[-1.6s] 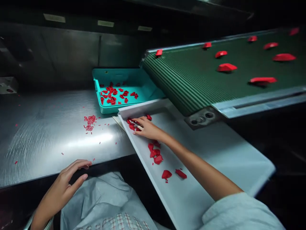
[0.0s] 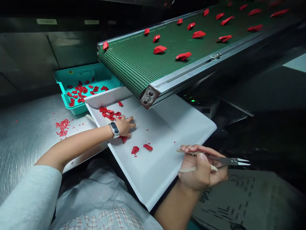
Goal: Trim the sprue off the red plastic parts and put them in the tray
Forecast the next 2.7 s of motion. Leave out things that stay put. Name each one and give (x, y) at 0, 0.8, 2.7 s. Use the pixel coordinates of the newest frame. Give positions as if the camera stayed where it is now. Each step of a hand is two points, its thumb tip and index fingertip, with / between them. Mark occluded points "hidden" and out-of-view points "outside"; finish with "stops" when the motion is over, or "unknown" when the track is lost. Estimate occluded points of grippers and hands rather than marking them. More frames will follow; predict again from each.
metal cutters with cream handles: (218, 163) (213, 163) (215, 170)
bunch of red plastic parts: (109, 114) (107, 114) (38, 140)
left hand: (132, 136)/(135, 128) (117, 126)/(119, 121) (44, 142)/(45, 137)
right hand: (196, 152)/(198, 151) (191, 151)/(194, 151) (217, 172)/(218, 163)

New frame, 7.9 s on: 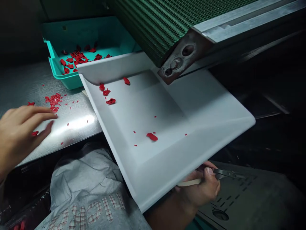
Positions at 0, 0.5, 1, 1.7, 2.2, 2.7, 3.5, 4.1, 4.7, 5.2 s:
metal cutters with cream handles: (213, 174) hidden hidden (57, 154) (63, 150) (61, 154) (61, 153) (60, 154) (60, 153) (68, 148)
red plastic part: (152, 137) (112, 144) (40, 158) (36, 157) (41, 154) (42, 155) (45, 153) (45, 151) (44, 150) (39, 150)

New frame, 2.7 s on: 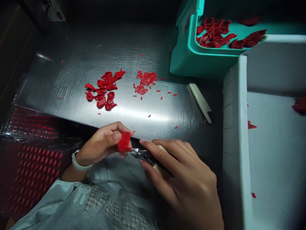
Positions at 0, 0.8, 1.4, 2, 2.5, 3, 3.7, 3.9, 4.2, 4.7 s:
metal cutters with cream handles: (146, 157) (144, 155) (141, 154) (141, 152) (144, 148) (142, 151) (146, 155) (148, 156) (148, 154) (149, 157)
red plastic part: (124, 142) (132, 145) (133, 143) (133, 141) (116, 130) (98, 119) (78, 106) stops
red plastic part: (110, 105) (110, 105) (110, 105) (110, 105) (110, 105) (110, 105) (136, 136) (138, 138) (140, 137) (149, 144)
left hand: (123, 131)/(130, 136) (140, 154)/(137, 142) (139, 146)/(135, 144) (139, 143)/(133, 145) (117, 127)/(114, 128) (100, 107)/(100, 99) (136, 131)/(136, 135) (138, 133)/(137, 136) (138, 132)/(138, 133) (147, 145)/(149, 140)
right hand: (143, 157)/(139, 145) (140, 155)/(137, 160) (144, 154)/(145, 177) (140, 150)/(149, 174) (147, 138)/(136, 158) (143, 139)/(134, 158) (149, 143)/(137, 167) (153, 143)/(139, 168) (154, 145)/(139, 168) (152, 145)/(142, 170)

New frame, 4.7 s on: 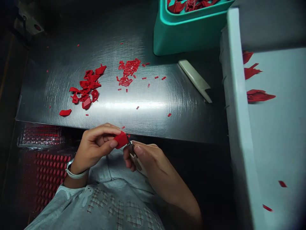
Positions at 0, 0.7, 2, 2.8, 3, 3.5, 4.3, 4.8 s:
metal cutters with cream handles: (132, 152) (129, 153) (127, 153) (124, 148) (124, 148) (120, 146) (118, 144) (120, 143)
red plastic part: (121, 140) (120, 145) (121, 147) (54, 112) (55, 113) (52, 113) stops
red plastic part: (87, 103) (87, 103) (87, 103) (87, 103) (87, 103) (87, 107) (106, 134) (112, 136)
left hand: (122, 141)/(126, 135) (121, 148)/(122, 143) (125, 150)/(123, 146) (52, 113)/(56, 111) (55, 110)/(57, 107) (91, 109)/(92, 104) (114, 140)/(111, 131) (115, 139)/(114, 132)
right hand: (129, 140)/(129, 167) (128, 148)/(136, 174) (126, 154)/(139, 176) (122, 140)/(122, 158) (120, 141)/(121, 159) (115, 139)/(116, 157) (117, 139)/(120, 163) (117, 141)/(125, 165)

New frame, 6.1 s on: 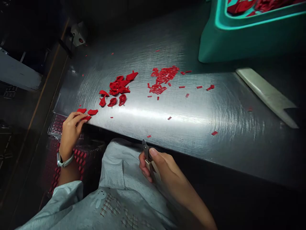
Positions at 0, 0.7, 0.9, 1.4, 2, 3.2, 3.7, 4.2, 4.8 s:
metal cutters with cream handles: (148, 157) (149, 158) (141, 157) (151, 158) (152, 158) (154, 162) (163, 162) (159, 157) (155, 160)
red plastic part: (102, 102) (101, 103) (121, 130) (145, 143) (148, 146) (151, 151) (138, 139) (90, 116) (91, 116)
left hand: (85, 118)/(89, 116) (104, 107)/(106, 102) (119, 128)/(120, 123) (146, 143)/(146, 138) (149, 143)/(147, 141) (155, 151)/(144, 149) (141, 138)/(133, 136) (94, 117)/(90, 112) (116, 107)/(118, 103)
right hand: (145, 145)/(141, 168) (145, 147)/(142, 169) (142, 147)/(138, 171) (153, 154)/(150, 177) (151, 158)/(158, 182) (153, 159)/(154, 184) (161, 148)/(154, 173) (160, 148)/(150, 168) (151, 148)/(145, 169)

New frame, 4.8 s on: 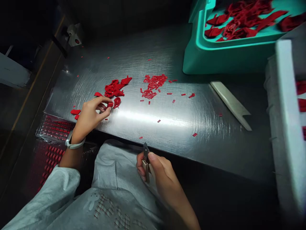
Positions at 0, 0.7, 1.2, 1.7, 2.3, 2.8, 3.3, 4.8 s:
metal cutters with cream handles: (146, 159) (141, 156) (142, 157) (146, 156) (144, 157) (152, 153) (146, 155) (145, 160)
red plastic part: (109, 105) (136, 135) (140, 142) (141, 147) (139, 148) (118, 126) (95, 117) (106, 118)
red plastic part: (117, 102) (117, 102) (117, 102) (117, 102) (117, 102) (117, 102) (117, 102) (144, 142)
left hand: (111, 109)/(113, 105) (141, 142)/(129, 134) (142, 152)/(133, 139) (140, 155)/(133, 145) (140, 155)/(129, 146) (119, 130)/(117, 124) (105, 112)/(105, 104) (144, 151)/(143, 138)
right hand: (144, 148)/(137, 168) (145, 150)/(134, 172) (145, 154)/(138, 176) (149, 155)/(142, 179) (140, 155)/(151, 180) (153, 142)/(141, 167) (145, 145)/(137, 166) (150, 150)/(139, 173)

